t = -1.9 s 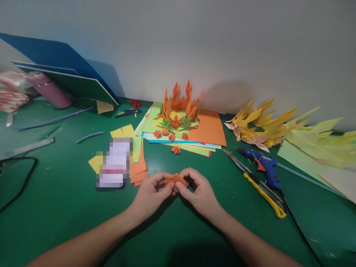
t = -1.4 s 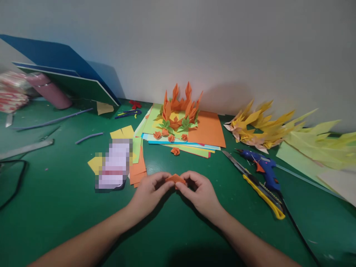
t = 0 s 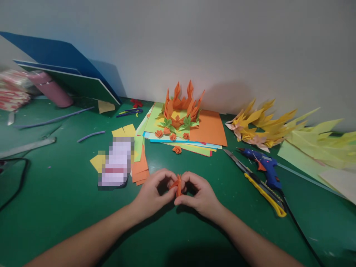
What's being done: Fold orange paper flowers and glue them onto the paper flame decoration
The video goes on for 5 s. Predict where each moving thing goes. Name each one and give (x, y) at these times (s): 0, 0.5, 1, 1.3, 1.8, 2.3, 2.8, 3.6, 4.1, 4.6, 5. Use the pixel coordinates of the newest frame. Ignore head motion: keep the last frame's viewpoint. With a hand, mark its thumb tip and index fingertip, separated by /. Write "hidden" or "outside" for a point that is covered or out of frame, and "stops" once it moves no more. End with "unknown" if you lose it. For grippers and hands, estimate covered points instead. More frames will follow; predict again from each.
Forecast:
small folded orange paper: (179, 185) (177, 183) (176, 179) (175, 178) (174, 179) (175, 182) (177, 184) (175, 184) (174, 179) (174, 179) (175, 185)
left hand: (177, 188)/(176, 183) (182, 190)/(176, 183) (175, 179)/(172, 182) (176, 181)/(172, 181) (179, 184)/(174, 180) (179, 183)/(175, 178) (181, 185)/(173, 178) (178, 185)/(169, 177) (180, 184)/(170, 173) (178, 183)/(165, 173) (173, 183)/(174, 181)
right hand: (173, 202)/(182, 193) (172, 202)/(182, 187) (180, 180)/(180, 184) (179, 182)/(179, 184) (180, 184)/(180, 183) (178, 182)/(176, 177) (182, 180)/(176, 177) (179, 184)/(179, 180) (180, 181)/(180, 182) (179, 181)/(179, 184) (183, 185)/(180, 189)

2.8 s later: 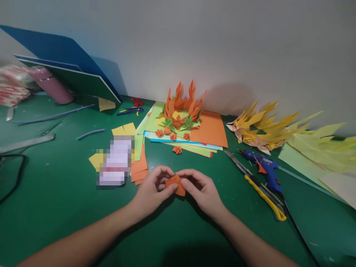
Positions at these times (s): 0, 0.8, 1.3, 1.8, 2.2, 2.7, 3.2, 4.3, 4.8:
small folded orange paper: (176, 185) (175, 185) (173, 180) (174, 179) (174, 186) (175, 189) (178, 184) (175, 188) (173, 192)
left hand: (181, 186)/(172, 178) (178, 185)/(168, 178) (179, 185)/(170, 173) (177, 183)/(165, 173) (172, 184)/(173, 181) (167, 183)/(172, 189) (177, 186)/(179, 184) (177, 181)/(175, 189) (178, 182)/(174, 184)
right hand: (181, 180)/(176, 178) (179, 184)/(179, 181) (179, 182)/(180, 182) (178, 182)/(178, 184) (182, 186)/(179, 189) (180, 186)/(174, 186) (183, 186)/(185, 192) (175, 189)/(179, 195) (173, 185)/(178, 195)

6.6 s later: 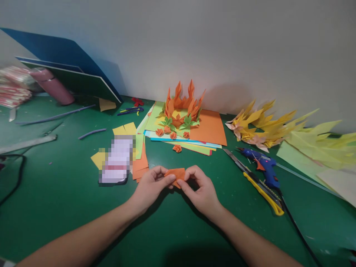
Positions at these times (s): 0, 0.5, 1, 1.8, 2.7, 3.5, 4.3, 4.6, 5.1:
small folded orange paper: (176, 177) (173, 173) (173, 175) (175, 176) (176, 178) (174, 177) (175, 181) (177, 185) (173, 179)
left hand: (180, 175)/(169, 178) (174, 171)/(166, 168) (176, 175)/(174, 171) (176, 173)/(175, 170) (178, 178)/(179, 171) (180, 181)/(175, 171) (180, 185)/(177, 174) (182, 189)/(179, 174) (176, 181)/(172, 171)
right hand: (180, 179)/(187, 183) (174, 185)/(173, 181) (176, 183)/(174, 182) (179, 181)/(174, 181) (182, 177)/(183, 184) (181, 177)/(182, 175) (180, 181)/(190, 191) (181, 183)/(189, 193) (179, 183)/(182, 183)

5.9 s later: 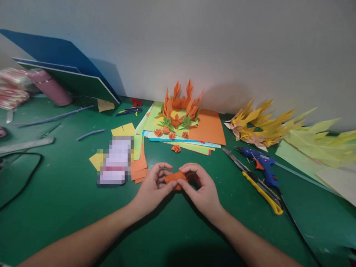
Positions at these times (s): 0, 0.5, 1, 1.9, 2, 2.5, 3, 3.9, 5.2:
left hand: (181, 182)/(171, 170) (180, 180)/(168, 178) (180, 181)/(173, 177) (180, 180)/(167, 172) (179, 181)/(166, 171) (181, 181)/(173, 177) (180, 181)/(172, 174) (180, 185)/(168, 174) (181, 186)/(169, 172)
right hand: (182, 179)/(182, 175) (182, 177)/(185, 172) (182, 178)/(181, 179) (181, 179)/(178, 182) (181, 179)/(177, 180) (182, 180)/(178, 182) (182, 183)/(176, 184) (181, 183)/(184, 187) (180, 180)/(177, 185)

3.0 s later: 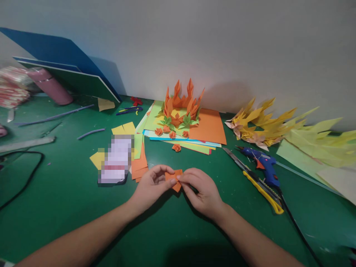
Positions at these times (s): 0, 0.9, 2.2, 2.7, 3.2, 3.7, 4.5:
left hand: (180, 180)/(172, 173) (180, 185)/(168, 173) (181, 185)/(169, 171) (180, 181)/(167, 168) (179, 180)/(167, 168) (178, 181)/(166, 170) (177, 180)/(164, 171)
right hand: (183, 182)/(176, 183) (181, 182)/(184, 186) (180, 180)/(177, 184) (182, 181)/(176, 183) (184, 182)/(177, 184) (180, 180)/(180, 177) (181, 178)/(182, 183)

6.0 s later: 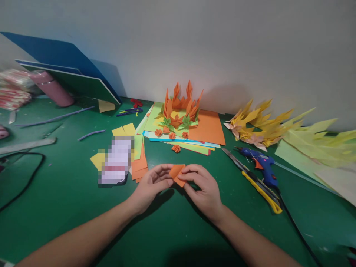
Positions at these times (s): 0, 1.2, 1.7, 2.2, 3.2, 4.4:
left hand: (177, 179)/(174, 168) (180, 179)/(181, 174) (181, 182)/(179, 174) (180, 181)/(177, 174) (179, 177)/(170, 172) (183, 181)/(174, 177)
right hand: (185, 178)/(177, 180) (180, 176)/(182, 184) (180, 177)/(183, 184) (179, 179)/(185, 175) (176, 184)/(185, 175) (180, 176)/(184, 176)

